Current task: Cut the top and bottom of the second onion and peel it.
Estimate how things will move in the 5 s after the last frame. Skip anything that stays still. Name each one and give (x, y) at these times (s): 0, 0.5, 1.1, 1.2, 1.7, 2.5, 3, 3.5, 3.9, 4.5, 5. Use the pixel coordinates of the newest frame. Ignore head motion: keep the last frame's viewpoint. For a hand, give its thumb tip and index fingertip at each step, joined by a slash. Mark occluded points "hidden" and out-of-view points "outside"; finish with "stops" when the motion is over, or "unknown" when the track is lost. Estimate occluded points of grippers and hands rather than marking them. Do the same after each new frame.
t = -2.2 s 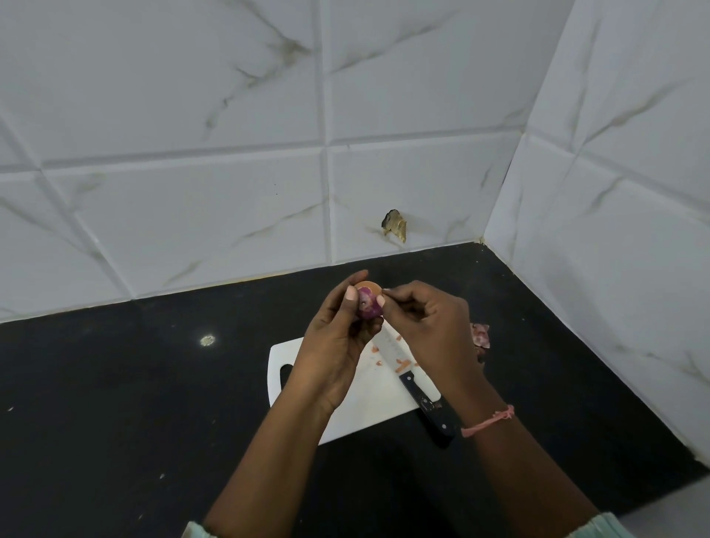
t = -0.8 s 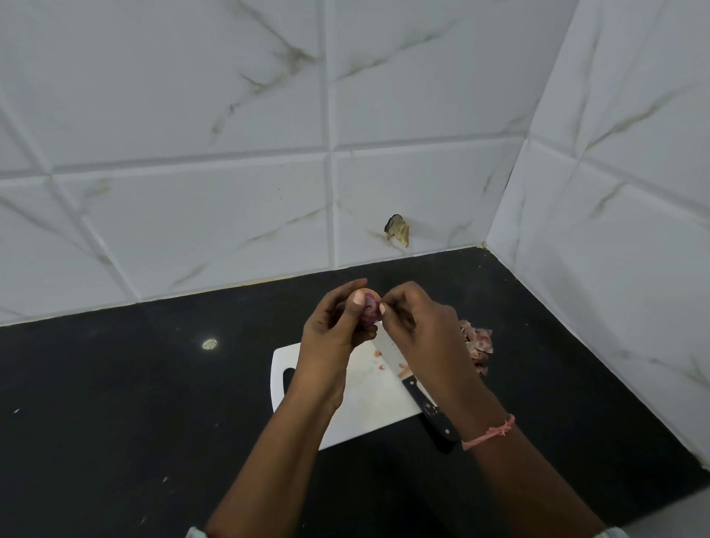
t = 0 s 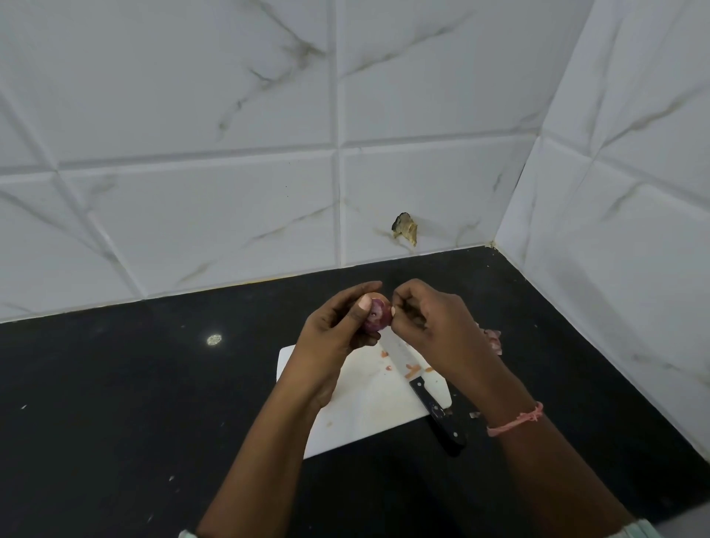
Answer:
left hand: (367, 300)/(377, 288) (369, 300)/(371, 288) (368, 299)/(375, 285) (369, 300)/(376, 286) (369, 302)/(375, 285) (374, 298)/(375, 292) (373, 309)/(370, 295) (377, 311)/(384, 291) (400, 324)/(377, 285) (362, 293)/(379, 278) (371, 295)/(370, 263)
right hand: (386, 312)/(389, 304) (438, 289)/(440, 289) (394, 313)/(395, 291) (397, 311)/(399, 292) (396, 311)/(395, 293) (394, 314)/(394, 299) (388, 315)/(387, 308) (417, 306)/(420, 304) (399, 308)/(391, 293) (399, 301)/(401, 287) (398, 302)/(400, 295)

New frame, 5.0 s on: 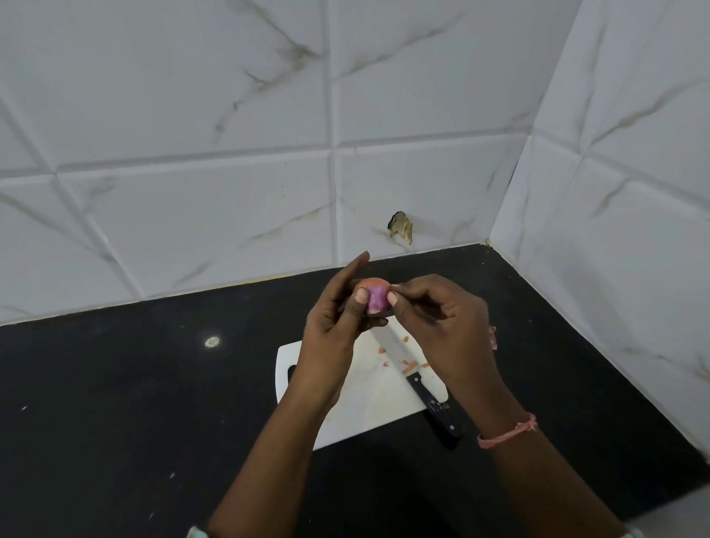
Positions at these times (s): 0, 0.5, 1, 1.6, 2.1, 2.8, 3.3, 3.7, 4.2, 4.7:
left hand: (366, 289)/(366, 259) (364, 290)/(357, 265) (375, 295)/(373, 273) (366, 292)/(371, 273) (360, 289)/(373, 275) (375, 302)/(367, 277) (374, 302)/(366, 276) (380, 305)/(370, 276) (382, 307)/(370, 278) (390, 305)/(374, 275)
right hand: (393, 296)/(394, 289) (393, 298)/(395, 289) (393, 297)/(388, 279) (391, 299)/(390, 275) (393, 300)/(390, 290) (391, 297)/(391, 292) (415, 284)/(401, 294) (426, 287)/(414, 283) (409, 292)/(427, 282) (394, 305)/(393, 281)

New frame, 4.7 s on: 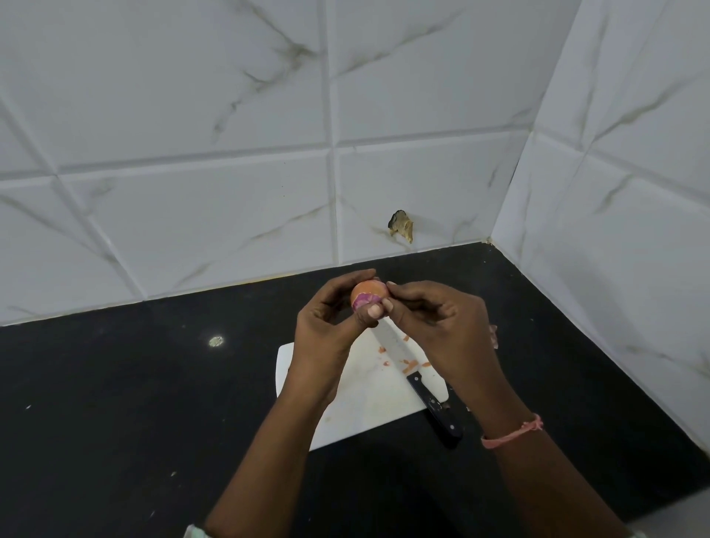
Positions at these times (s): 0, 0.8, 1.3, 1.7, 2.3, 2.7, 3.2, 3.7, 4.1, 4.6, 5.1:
partly peeled red onion: (369, 298) (367, 297) (373, 297) (386, 306) (402, 304) (400, 305) (399, 307) (390, 302) (388, 304) stops
left hand: (386, 304)/(371, 274) (383, 307)/(368, 273) (388, 313)/(357, 268) (401, 321)/(382, 270) (418, 323)/(408, 266) (415, 321)/(406, 267) (415, 327)/(409, 271) (411, 317)/(397, 269) (401, 319)/(398, 275) (401, 317)/(392, 276) (396, 318)/(396, 282)
right hand: (390, 305)/(389, 280) (389, 302)/(388, 289) (395, 300)/(397, 292) (385, 310)/(393, 295) (408, 304)/(417, 300) (421, 295)/(416, 302) (411, 304)/(414, 306) (409, 305)/(407, 290) (401, 306)/(400, 295) (409, 295)/(402, 285) (399, 307)/(394, 293)

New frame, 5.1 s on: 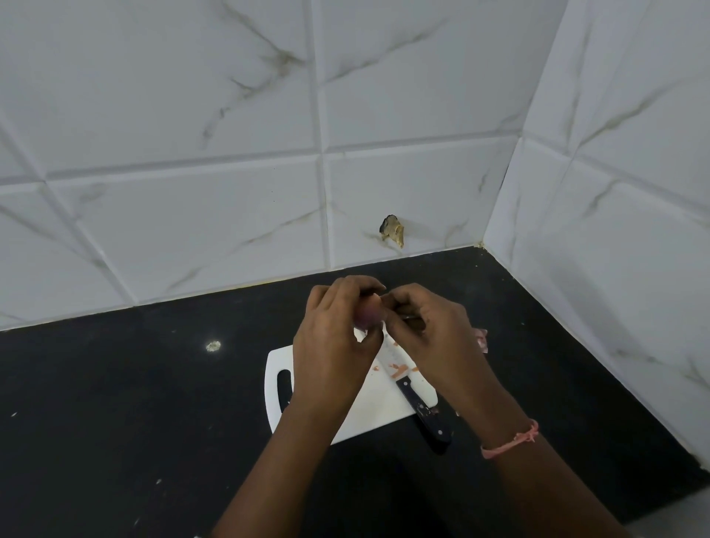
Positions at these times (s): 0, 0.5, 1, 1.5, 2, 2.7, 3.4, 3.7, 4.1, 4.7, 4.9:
partly peeled red onion: (368, 311) (370, 316) (370, 311) (369, 316) (372, 376) (360, 370) (374, 376) (369, 378) (375, 379) stops
black-handled kitchen knife: (402, 376) (402, 376) (402, 376) (402, 376) (401, 374) (419, 409) (408, 394) (398, 393) stops
left hand: (381, 323)/(378, 287) (386, 329)/(379, 294) (389, 326)/(366, 288) (385, 330)/(359, 294) (389, 376)/(370, 362) (380, 377)/(364, 356) (370, 376)/(374, 360) (369, 375)/(377, 367) (372, 379)/(375, 362) (374, 379)/(374, 370) (372, 378)/(373, 370)
right hand: (382, 312)/(378, 298) (377, 316)/(378, 307) (403, 302)/(399, 300) (408, 328)/(420, 310) (411, 403)/(408, 373) (426, 404)/(424, 433) (409, 391)/(407, 420) (400, 388)/(403, 419) (405, 384)/(403, 411) (401, 391)/(404, 415) (404, 391)/(406, 414)

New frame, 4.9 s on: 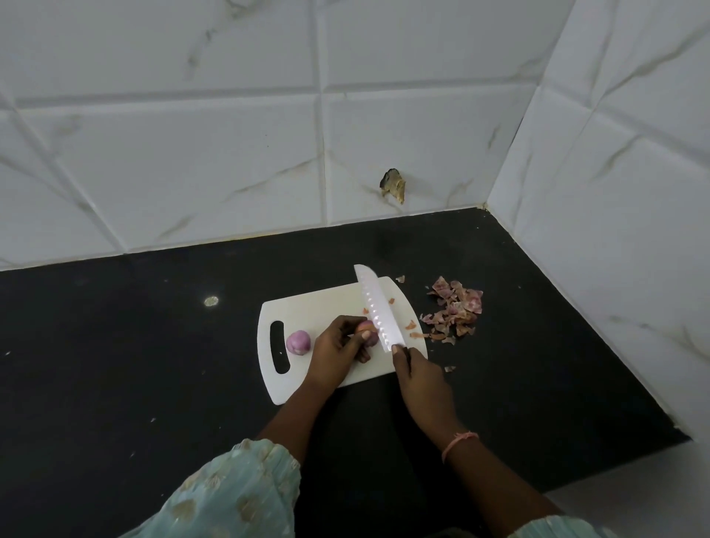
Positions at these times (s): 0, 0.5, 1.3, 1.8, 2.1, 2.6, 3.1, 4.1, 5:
black-handled kitchen knife: (394, 344) (396, 340) (389, 341) (388, 335) (386, 336) (387, 331) (389, 334) (385, 341) (373, 317)
right hand: (395, 346)/(396, 368) (398, 343)/(399, 362) (388, 344)/(390, 361) (386, 336)/(392, 352) (387, 332)/(386, 355) (391, 328)/(386, 356) (388, 333)/(390, 363) (385, 345)/(385, 365) (375, 324)/(385, 329)

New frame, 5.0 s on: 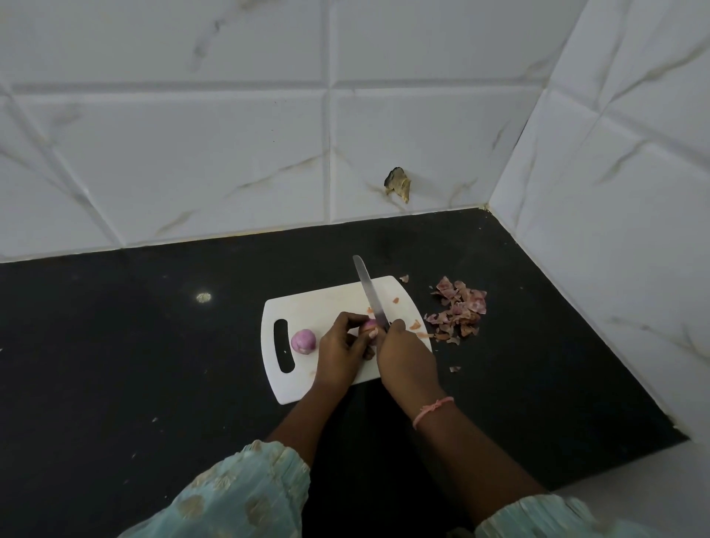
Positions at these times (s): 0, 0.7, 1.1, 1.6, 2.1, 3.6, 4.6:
partly peeled red onion: (371, 331) (369, 328) (364, 323) (364, 324) (359, 317) (380, 299) (380, 293)
black-handled kitchen knife: (382, 317) (383, 328) (396, 328) (381, 331) stops
left hand: (370, 330)/(367, 322) (364, 323)/(362, 322) (354, 320)/(358, 312) (353, 320)/(360, 311) (352, 317)/(362, 308) (365, 268)/(389, 283) (369, 271)/(391, 278)
right hand: (381, 323)/(392, 328) (382, 332)/(390, 345) (396, 340)/(401, 331) (380, 323)/(387, 315) (361, 304)/(366, 314) (381, 308)/(384, 284) (387, 287)/(388, 280)

